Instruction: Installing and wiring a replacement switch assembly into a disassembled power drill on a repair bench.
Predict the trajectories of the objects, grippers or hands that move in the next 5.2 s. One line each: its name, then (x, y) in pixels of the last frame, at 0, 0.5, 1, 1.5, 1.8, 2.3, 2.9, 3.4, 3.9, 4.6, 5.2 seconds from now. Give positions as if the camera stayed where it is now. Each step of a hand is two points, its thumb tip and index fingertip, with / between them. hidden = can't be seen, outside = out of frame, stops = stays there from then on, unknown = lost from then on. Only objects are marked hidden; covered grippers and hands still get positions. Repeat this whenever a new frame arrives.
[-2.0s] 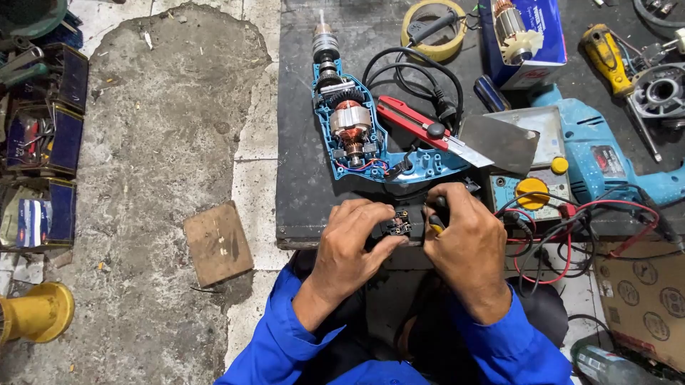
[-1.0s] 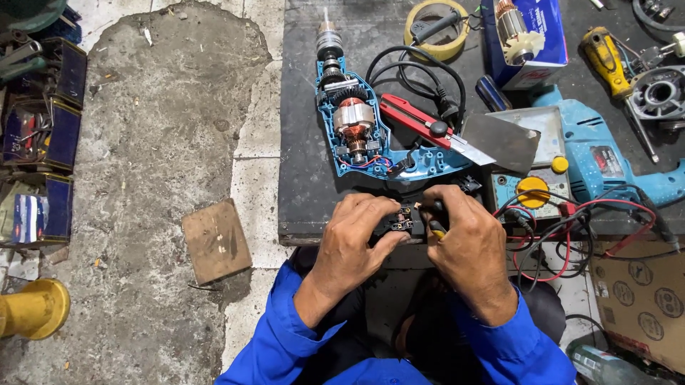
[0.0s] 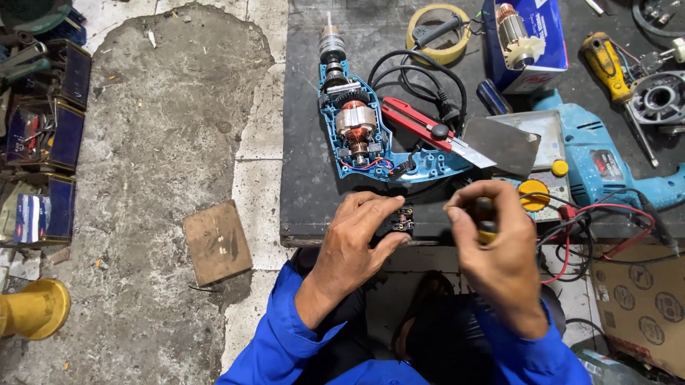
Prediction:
yellow-handled needle-nose pliers: (486, 222) (475, 258) (448, 271) (487, 257) (499, 252) (494, 266) (515, 262) (554, 111) (508, 114) (498, 125) (498, 125)
small brass switch contact: (445, 207) (474, 218) (446, 231) (438, 239) (439, 244) (438, 244) (433, 232) (412, 226) (411, 220) (429, 203) (421, 218)
left hand: (406, 234)/(405, 198) (418, 244)/(406, 199) (438, 251)/(433, 238) (435, 251)/(434, 242) (427, 246)/(438, 234) (431, 248)/(436, 238) (424, 235)/(427, 225) (407, 228)/(407, 220) (403, 228)/(399, 219) (391, 223)/(389, 215) (405, 234)/(401, 201)
right hand: (453, 209)/(461, 191) (477, 226)/(474, 204) (449, 231)/(449, 213) (451, 241)/(456, 235) (455, 231)/(471, 231) (454, 238)/(468, 240) (489, 227)/(498, 221) (475, 178)/(495, 154) (454, 178)/(457, 133) (436, 205)/(428, 196) (429, 220)/(420, 208)

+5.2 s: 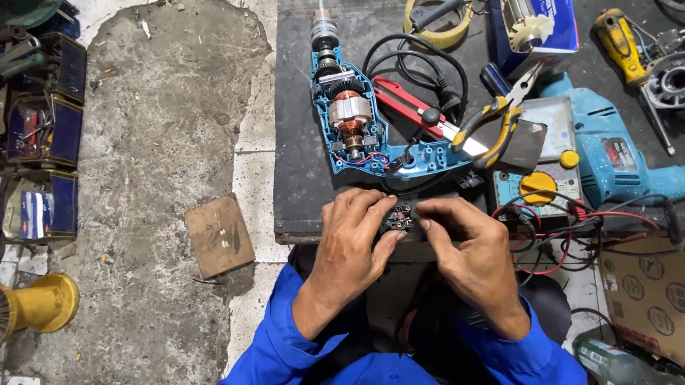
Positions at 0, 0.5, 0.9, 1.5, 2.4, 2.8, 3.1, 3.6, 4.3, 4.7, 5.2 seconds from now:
left hand: (400, 232)/(395, 198) (405, 231)/(392, 208) (405, 230)/(392, 211) (405, 228)/(389, 215) (401, 231)/(393, 213) (405, 232)/(395, 205) (404, 233)/(393, 208) (407, 231)/(405, 206) stops
right hand: (424, 217)/(414, 205) (422, 223)/(429, 201) (421, 222)/(432, 205) (415, 224)/(435, 215) (412, 224)/(424, 221) (413, 223)/(425, 221) (414, 223)/(426, 221) (414, 224)/(424, 222) (423, 231)/(427, 222) (414, 230)/(430, 219) (414, 225)/(428, 218)

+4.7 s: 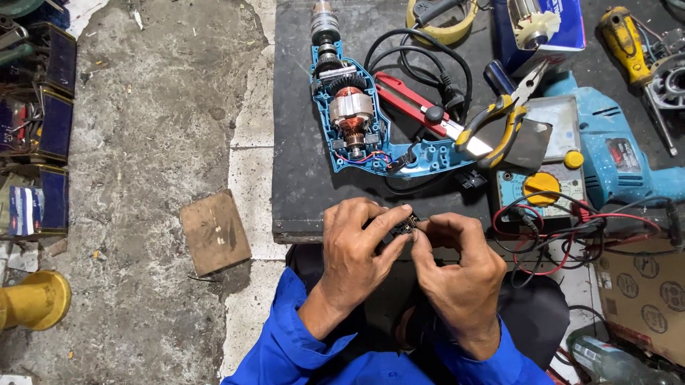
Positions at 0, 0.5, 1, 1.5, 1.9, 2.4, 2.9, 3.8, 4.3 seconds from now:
left hand: (410, 231)/(406, 208) (408, 232)/(406, 207) (407, 232)/(405, 207) (406, 232)/(405, 207) (405, 231)/(406, 204) (406, 232)/(406, 204) (405, 232)/(405, 204) (406, 233)/(389, 216) (405, 227)/(391, 217)

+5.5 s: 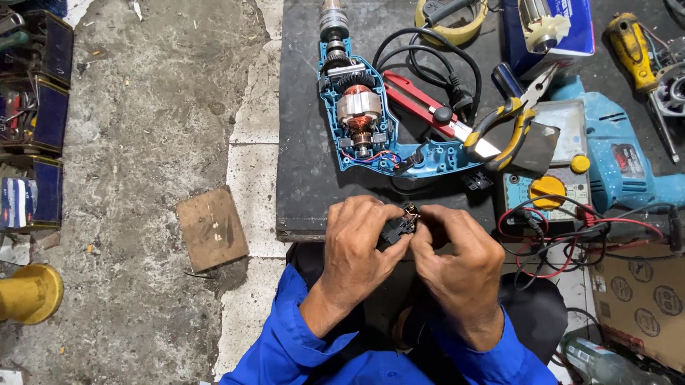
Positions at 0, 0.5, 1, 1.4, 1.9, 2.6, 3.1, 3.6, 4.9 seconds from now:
left hand: (410, 233)/(400, 215) (412, 233)/(397, 218) (420, 228)/(399, 213) (417, 229)/(401, 197) (418, 229)/(407, 206) (417, 229)/(409, 208) (419, 229)/(410, 210) stops
right hand: (429, 223)/(422, 210) (424, 222)/(435, 208) (426, 218)/(439, 203) (425, 224)/(439, 213) (431, 230)/(440, 219) (430, 228)/(448, 209) (432, 227)/(447, 213) stops

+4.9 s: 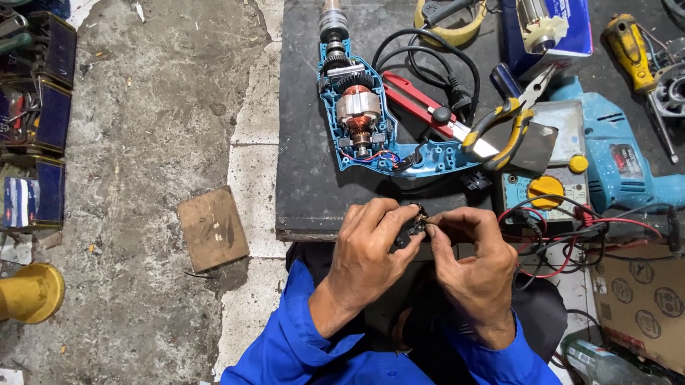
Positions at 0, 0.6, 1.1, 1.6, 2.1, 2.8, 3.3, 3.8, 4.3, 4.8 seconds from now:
black trigger switch assembly: (410, 225) (411, 225) (405, 224) (407, 224) (410, 220) (421, 234) (419, 235) (410, 237) (408, 228) (399, 220)
small brass switch contact: (425, 221) (424, 220) (421, 218) (423, 220) (428, 229) (435, 243) (435, 244) (432, 240) (429, 232) hidden
left hand: (420, 229)/(413, 208) (420, 229)/(414, 206) (416, 229)/(410, 205) (419, 242)/(414, 209) (423, 222)/(414, 215) (422, 240)/(415, 214) (424, 244)/(416, 219) (431, 250)/(421, 215) (423, 236)/(414, 206) (411, 224)/(405, 196)
right hand: (431, 228)/(448, 217) (435, 226)/(443, 217) (434, 223)/(436, 219) (429, 227)/(434, 221) (428, 232)/(431, 230) (442, 248)/(451, 239) (437, 250)/(445, 247) (438, 245)/(441, 242) (463, 237)/(461, 228) (520, 189)/(518, 173)

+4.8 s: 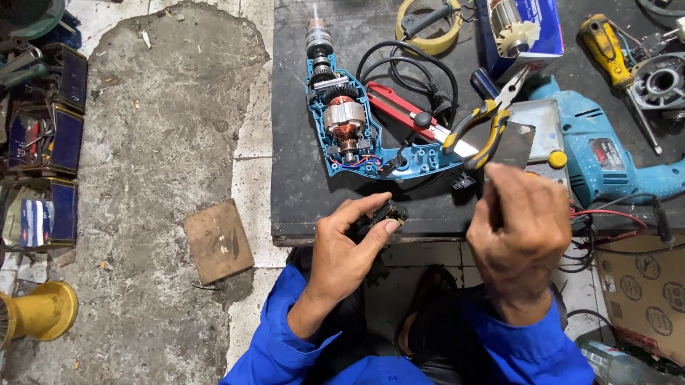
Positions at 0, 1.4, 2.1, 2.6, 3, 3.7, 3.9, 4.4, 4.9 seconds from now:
red utility knife: (416, 119) (433, 70) (462, 84) (530, 183) (515, 259) (491, 279) (487, 283) (480, 291) (477, 292)
black power cord with plug: (414, 77) (400, 67) (416, 69) (414, 80) stops
right hand: (495, 184)/(491, 168) (443, 102)/(454, 59) (484, 94)/(454, 104) (496, 198)/(499, 183) (447, 237)/(470, 236) (422, 243)/(435, 240) (423, 242)/(421, 233) (423, 247)/(439, 243) (423, 248)/(439, 242)

